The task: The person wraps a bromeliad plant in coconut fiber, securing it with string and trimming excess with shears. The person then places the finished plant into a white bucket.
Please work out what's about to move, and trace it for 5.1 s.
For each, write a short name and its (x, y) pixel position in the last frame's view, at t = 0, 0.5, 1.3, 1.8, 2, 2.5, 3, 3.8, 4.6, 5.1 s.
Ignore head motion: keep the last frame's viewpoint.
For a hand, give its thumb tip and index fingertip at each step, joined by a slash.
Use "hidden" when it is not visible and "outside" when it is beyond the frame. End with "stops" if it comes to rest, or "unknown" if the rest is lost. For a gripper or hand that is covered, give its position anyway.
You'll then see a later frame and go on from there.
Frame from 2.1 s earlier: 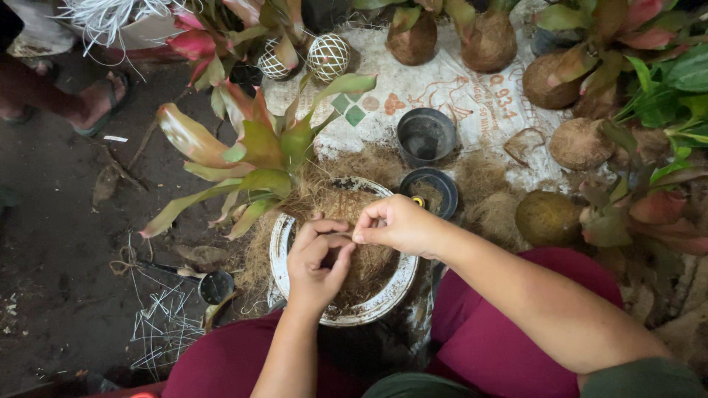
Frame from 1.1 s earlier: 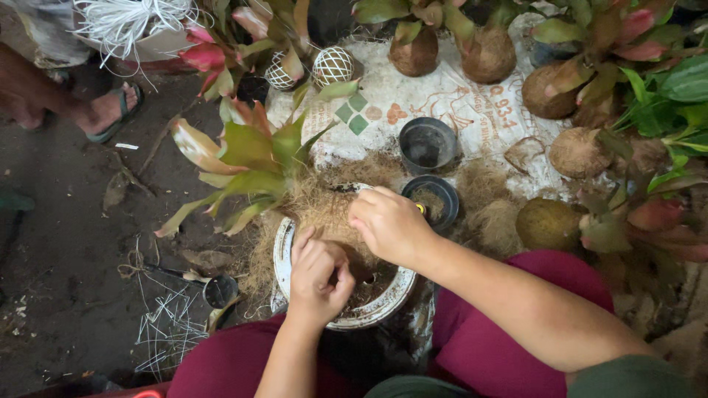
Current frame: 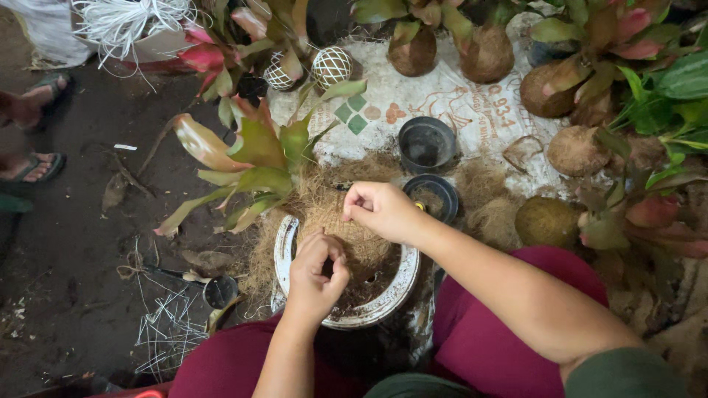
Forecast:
left hand: (340, 259)/(335, 259) (339, 259)/(333, 260) (323, 232)/(319, 234) (323, 242)/(317, 238) (349, 252)/(323, 233) (347, 246)/(336, 235) (340, 248)/(336, 246) (336, 249)/(337, 246) (337, 249)/(337, 249) (297, 247)/(293, 244)
right hand: (346, 211)/(348, 213) (342, 219)/(344, 219) (342, 230)/(343, 228) (342, 225)/(344, 223) (340, 225)/(341, 225) (342, 225)/(343, 224) (342, 223)/(344, 223) (341, 217)/(342, 214) (341, 221)/(342, 220) (341, 225)/(344, 222)

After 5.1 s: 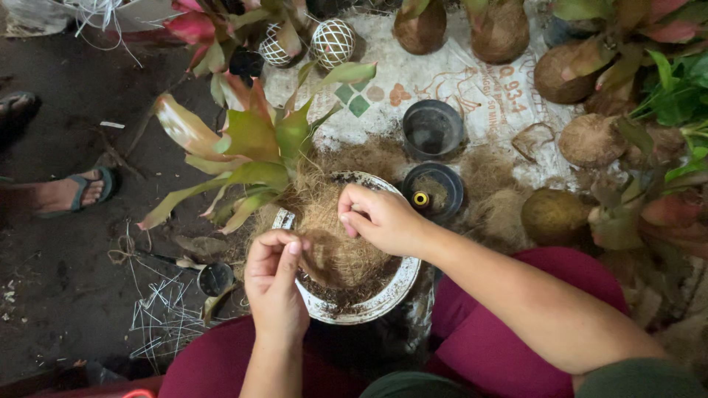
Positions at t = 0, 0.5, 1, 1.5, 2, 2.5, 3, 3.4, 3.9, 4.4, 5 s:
left hand: (297, 244)/(292, 240) (294, 229)/(293, 229) (309, 231)/(305, 228) (325, 239)/(324, 243) (339, 236)/(335, 227) (333, 238)/(335, 239) (336, 241)/(340, 244) stops
right hand: (344, 219)/(347, 216) (345, 222)/(347, 223) (345, 237)/(346, 234) (345, 233)/(345, 230) (343, 235)/(346, 230) (345, 219)/(348, 221) (345, 209)/(347, 211) (360, 181)/(350, 181) (358, 205)/(342, 198) (339, 211)/(336, 202) (370, 246)/(357, 238)

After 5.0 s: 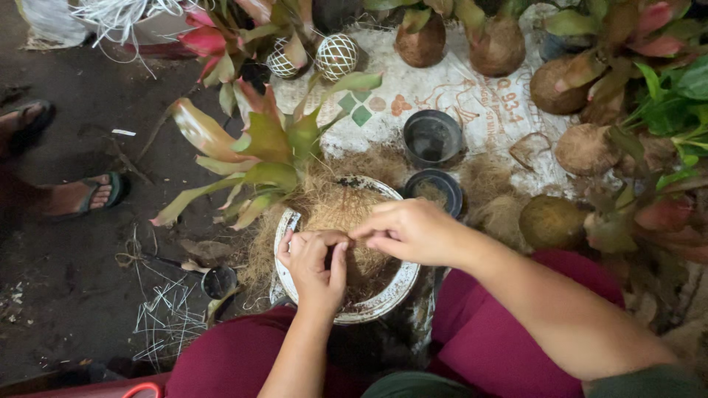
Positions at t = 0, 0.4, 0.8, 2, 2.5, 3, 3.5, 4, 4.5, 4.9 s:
left hand: (344, 244)/(346, 244) (345, 244)/(344, 243) (346, 247)/(346, 245) (344, 243)/(342, 243) (340, 241)/(339, 242) (334, 235)/(331, 235) (338, 236)/(335, 235) (344, 243)/(340, 240) stops
right hand: (374, 247)/(361, 240) (346, 230)/(341, 219) (349, 234)/(336, 229) (356, 248)/(352, 237) (353, 233)/(362, 230) (354, 236)/(358, 230) (355, 242)/(353, 237) (351, 232)/(354, 229) (350, 236)/(351, 231) (347, 232)/(351, 221)

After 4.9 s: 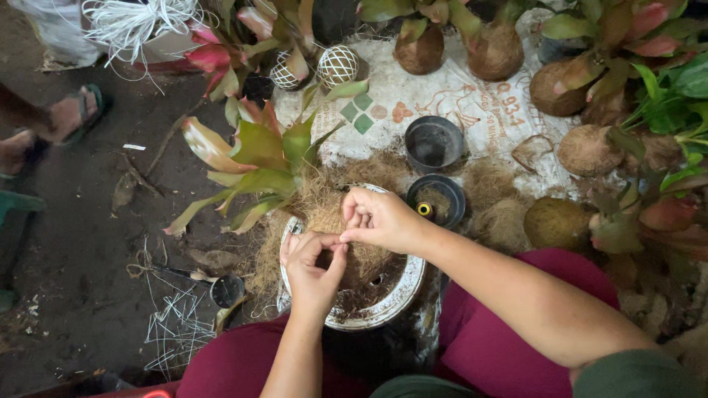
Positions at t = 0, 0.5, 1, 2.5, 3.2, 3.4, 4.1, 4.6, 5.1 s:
right hand: (345, 237)/(349, 226) (346, 241)/(343, 236) (348, 244)/(345, 237) (347, 241)/(347, 240) (346, 238)/(348, 238) (347, 238)/(350, 237) (351, 212)/(357, 211) (351, 208)/(357, 207) (357, 187)/(354, 179)

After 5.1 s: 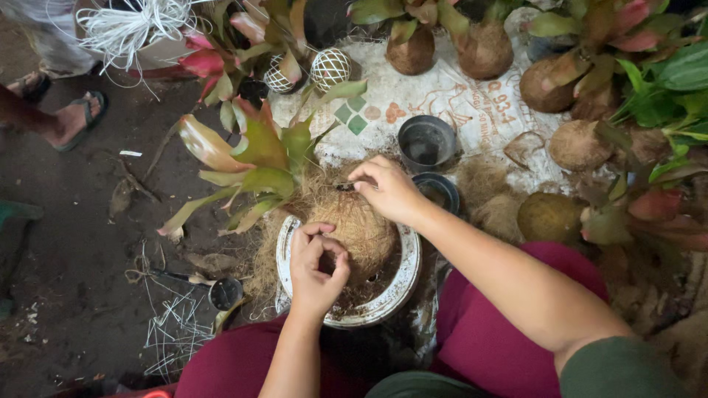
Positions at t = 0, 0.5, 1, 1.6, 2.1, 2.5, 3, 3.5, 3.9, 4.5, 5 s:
bromeliad with coconut fiber root ball: (322, 205) (324, 202) (329, 202) (337, 178) (322, 190) (319, 193) (325, 209) (321, 202) (327, 204) (329, 190) (332, 183)
left hand: (342, 258)/(338, 256) (303, 238)/(287, 228) (313, 235)/(301, 238) (309, 253)/(300, 209) (326, 287)/(284, 218) (312, 297)/(292, 220) (274, 247)/(316, 223) (260, 243)/(299, 217) (264, 241)/(298, 214) (267, 251)/(278, 223) (293, 223)/(292, 213)
right hand: (353, 189)/(351, 181) (328, 256)/(332, 191) (360, 194)/(357, 187) (403, 173)/(381, 163) (397, 198)/(372, 182) (400, 177)/(363, 178) (387, 189)/(348, 193) (384, 182)/(358, 188) (373, 188)/(345, 194) (382, 191)/(352, 195) (373, 193)/(364, 188)

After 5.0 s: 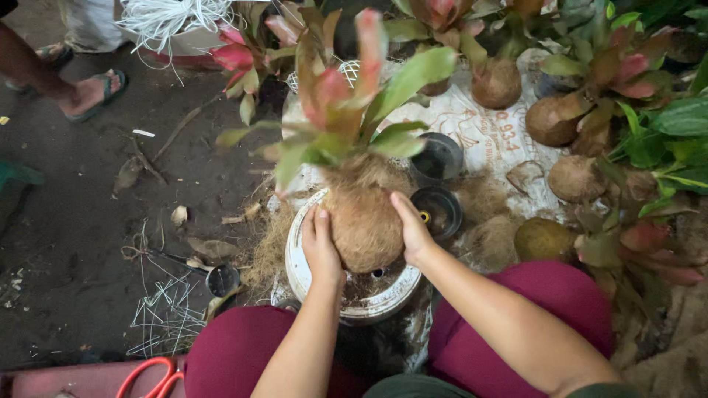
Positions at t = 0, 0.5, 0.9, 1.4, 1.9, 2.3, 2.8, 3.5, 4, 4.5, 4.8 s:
bromeliad with coconut fiber root ball: (357, 182) (353, 184) (355, 190) (363, 201) (359, 193) (369, 194) (367, 205) (375, 189) (379, 197) stops
left hand: (321, 212)/(317, 205) (336, 219)/(324, 198) (335, 224)/(329, 204) (338, 230)/(327, 213) (318, 231)/(333, 220) (318, 223)/(344, 210) (306, 231)/(337, 219) (314, 217)/(337, 205) (320, 217)/(337, 210) (320, 211)/(332, 205) (322, 212)/(328, 202)
right hand: (395, 196)/(384, 192) (354, 235)/(384, 190) (353, 240)/(376, 195) (398, 226)/(409, 198) (403, 201)/(400, 188) (410, 193)/(383, 197) (420, 197)/(385, 204) (418, 195)/(387, 196) (419, 201)/(392, 201) (412, 203)/(398, 195) (396, 203)/(394, 187)

